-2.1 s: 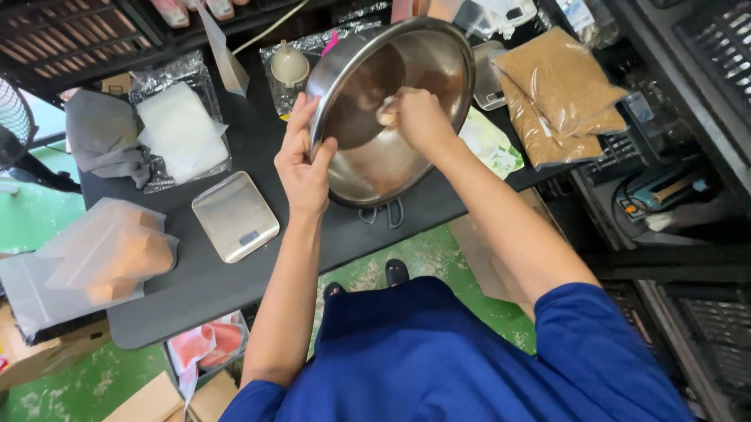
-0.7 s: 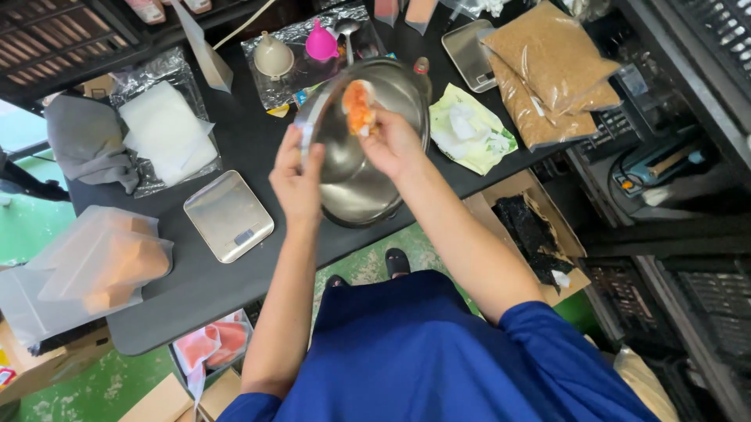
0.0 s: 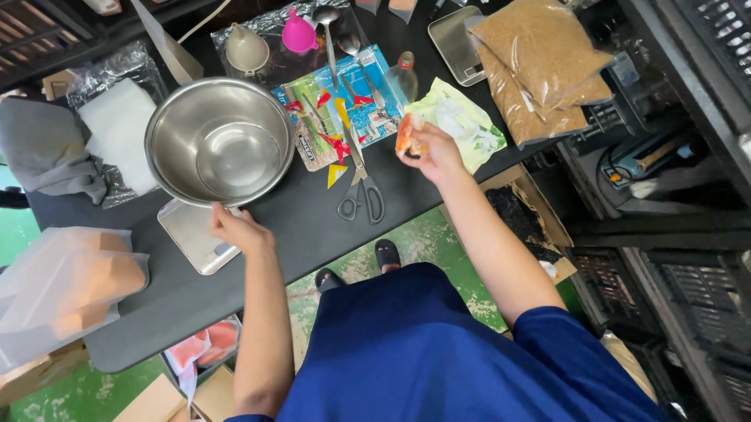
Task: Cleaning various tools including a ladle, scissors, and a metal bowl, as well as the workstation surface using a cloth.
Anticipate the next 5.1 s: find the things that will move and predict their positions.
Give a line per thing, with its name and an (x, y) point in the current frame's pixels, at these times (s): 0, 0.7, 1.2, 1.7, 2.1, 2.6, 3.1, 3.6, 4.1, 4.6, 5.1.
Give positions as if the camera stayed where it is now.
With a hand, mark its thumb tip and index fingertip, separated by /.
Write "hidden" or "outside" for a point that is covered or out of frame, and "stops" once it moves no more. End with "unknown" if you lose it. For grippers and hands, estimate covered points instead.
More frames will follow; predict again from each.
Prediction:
orange-stained white wipe: (408, 136) (374, 198) (391, 155) (361, 123) (351, 132) (369, 117) (325, 132) (279, 232) outside outside outside
red and yellow wrapper scraps: (336, 145) (336, 145) (336, 145) (332, 127) (332, 139) (333, 131) (340, 192) (283, 243) (120, 403) outside outside
left hand: (218, 204)/(218, 214) (358, 164)/(345, 130) (371, 157)/(346, 107) (358, 137)/(317, 110) (348, 141)/(327, 96) (329, 124)/(326, 130) (319, 176)/(320, 183) (256, 240)/(255, 255) outside outside outside
right hand: (411, 131)/(413, 123) (372, 200)/(357, 170) (390, 151)/(382, 125) (358, 122)/(339, 82) (345, 128)/(334, 122) (364, 107)/(358, 99) (325, 139)/(318, 129) (261, 243)/(260, 233) outside outside outside

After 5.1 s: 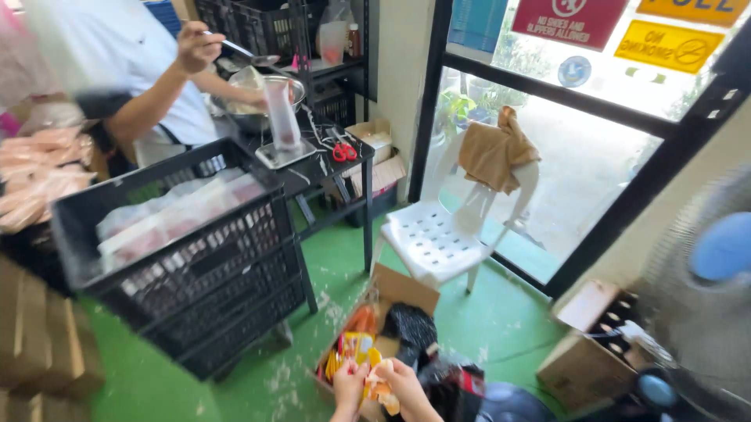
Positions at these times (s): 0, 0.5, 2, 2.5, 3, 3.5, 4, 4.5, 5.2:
orange-stained white wipe: (380, 384) (371, 345) hidden hidden hidden hidden hidden hidden hidden
red and yellow wrapper scraps: (365, 368) (364, 342) hidden hidden hidden hidden hidden hidden hidden
left hand: (366, 363)/(357, 375) (361, 338)/(363, 342) (415, 330)/(423, 330) (552, 368)/(570, 376) unknown
right hand: (378, 372)/(378, 372) (370, 343)/(370, 344) (427, 336)/(436, 327) (543, 406)/(558, 388) unknown

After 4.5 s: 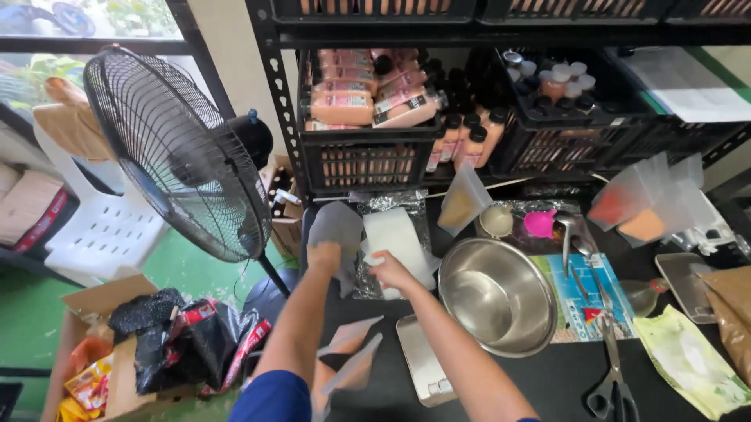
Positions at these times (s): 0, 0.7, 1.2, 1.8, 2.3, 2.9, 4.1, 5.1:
gray and yellow cloth: (336, 234) (569, 383) outside outside outside outside outside outside
bunch of clear pouches of orange powder: (344, 361) (344, 361) (344, 361) (344, 361) (344, 361) (360, 344) outside hidden
left hand: (336, 256)/(336, 250) (518, 287)/(523, 306) outside outside outside/(331, 411) (366, 343)/(356, 340) outside (422, 360)/(413, 360)
right hand: (372, 268)/(375, 256) (631, 313)/(628, 297) outside outside outside (400, 377)/(383, 371) outside (499, 397)/(473, 399)

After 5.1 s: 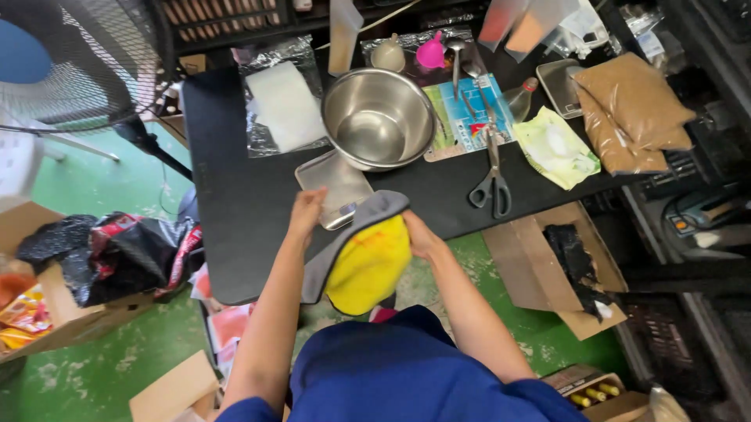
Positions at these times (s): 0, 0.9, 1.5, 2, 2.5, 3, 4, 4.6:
stainless steel bowl: (378, 118) (378, 118) (378, 118) (378, 118) (384, 124) (348, 28) (350, 87) (368, 139)
gray and yellow cloth: (361, 256) (305, 231) (320, 247) (321, 273) (428, 238) (414, 209) (403, 226) (389, 303)
silver digital scale: (334, 188) (294, 197) (257, 217) (272, 206) stops
left hand: (321, 193)/(317, 199) (270, 218)/(269, 203) (233, 228)/(230, 214) (244, 209)/(244, 201) (362, 159)/(325, 152) (318, 101)/(281, 83) (329, 149)/(296, 135) (347, 199)/(315, 189)
right hand: (386, 202)/(369, 212) (279, 212)/(265, 186) (330, 168)/(340, 166) (325, 250)/(324, 245) (424, 201)/(448, 185) (382, 144)/(387, 126) (354, 244)/(330, 242) (408, 265)/(399, 256)

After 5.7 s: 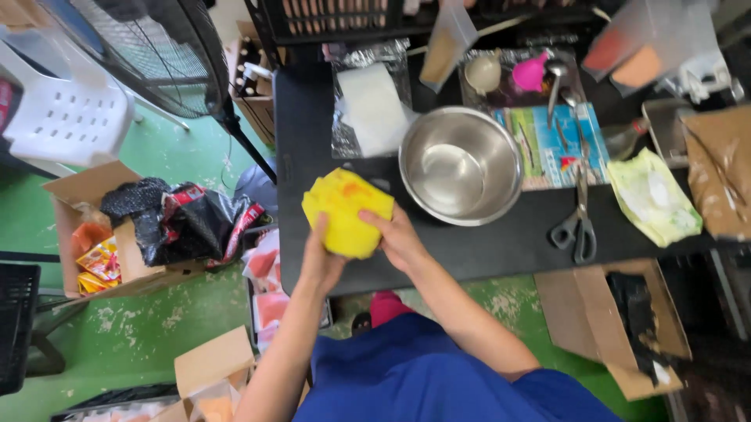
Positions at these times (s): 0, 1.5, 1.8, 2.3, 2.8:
gray and yellow cloth: (347, 212) (299, 106) stops
left hand: (313, 206)/(332, 199) (467, 221)/(477, 214) (519, 171)/(521, 156) (481, 132)/(478, 128) (449, 127)/(449, 122)
right hand: (360, 207)/(365, 196) (506, 217)/(498, 200) (520, 210)/(514, 191) (456, 90)/(462, 68) (422, 74)/(423, 66)

